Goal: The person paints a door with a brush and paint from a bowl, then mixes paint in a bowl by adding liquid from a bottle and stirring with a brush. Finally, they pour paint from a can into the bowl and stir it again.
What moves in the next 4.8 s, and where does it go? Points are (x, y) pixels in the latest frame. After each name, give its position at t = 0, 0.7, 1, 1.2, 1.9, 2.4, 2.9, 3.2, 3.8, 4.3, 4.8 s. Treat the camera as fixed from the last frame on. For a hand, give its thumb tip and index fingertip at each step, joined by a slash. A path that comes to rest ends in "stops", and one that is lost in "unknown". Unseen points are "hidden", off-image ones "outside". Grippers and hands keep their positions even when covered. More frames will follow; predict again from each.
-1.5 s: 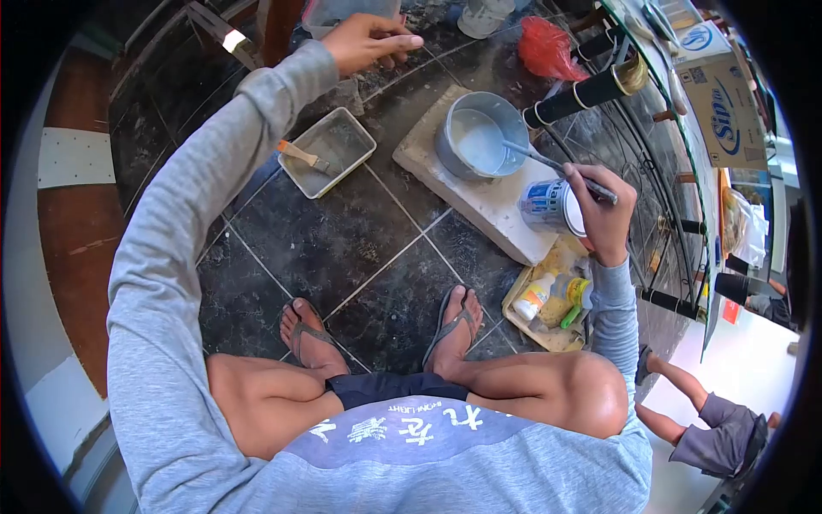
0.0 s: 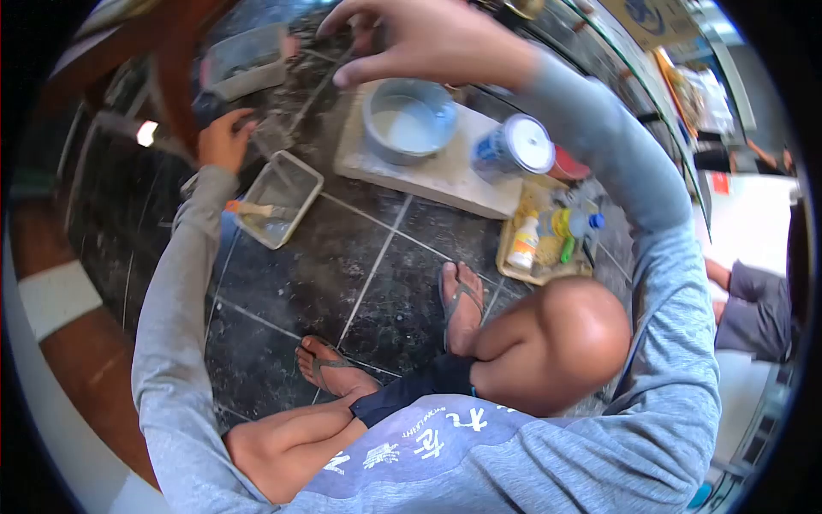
clear plastic bottle with yellow label: (568, 224) (572, 228) (551, 225) (518, 193) (481, 177) (482, 177) (483, 179) (485, 177) (494, 167) (502, 197) (576, 229)
blue bottle cap: (596, 221) (596, 227) (572, 188) (550, 148) (477, 29) (449, 27) (437, 32) (434, 34) (481, 94) (508, 146) (638, 231)
left hand: (251, 125)/(248, 114) (307, 89)/(307, 75) (508, 180)/(557, 144) (525, 156)/(560, 126) (480, 45)/(474, 10) (460, 44)/(439, 12) (454, 50)/(428, 18) (447, 51)/(423, 20) (473, 111)/(469, 78) (486, 138)/(533, 147) (425, 123)/(436, 96)
right hand: (344, 86)/(332, 31) (557, 226)/(583, 222) (538, 239)/(564, 196) (507, 218)/(524, 154) (465, 190)/(488, 153) (465, 187)/(484, 154) (466, 187)/(486, 156) (467, 186)/(486, 153) (475, 180)/(499, 133) (489, 212)/(506, 159) (577, 237)/(613, 197)

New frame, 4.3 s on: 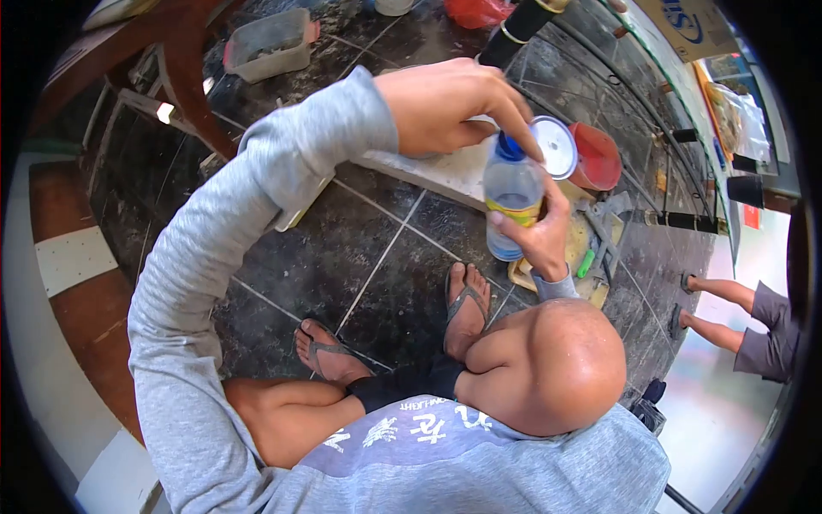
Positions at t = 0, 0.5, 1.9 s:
clear plastic bottle with yellow label: (514, 200) (604, 240) (592, 216)
blue bottle cap: (510, 144) (659, 253) (604, 228)
left hand: (486, 134)/(538, 148) (416, 114)/(433, 86) (545, 111)/(549, 114)
right hand: (491, 215)/(517, 160) (586, 254)/(634, 214) (582, 216)/(608, 216)

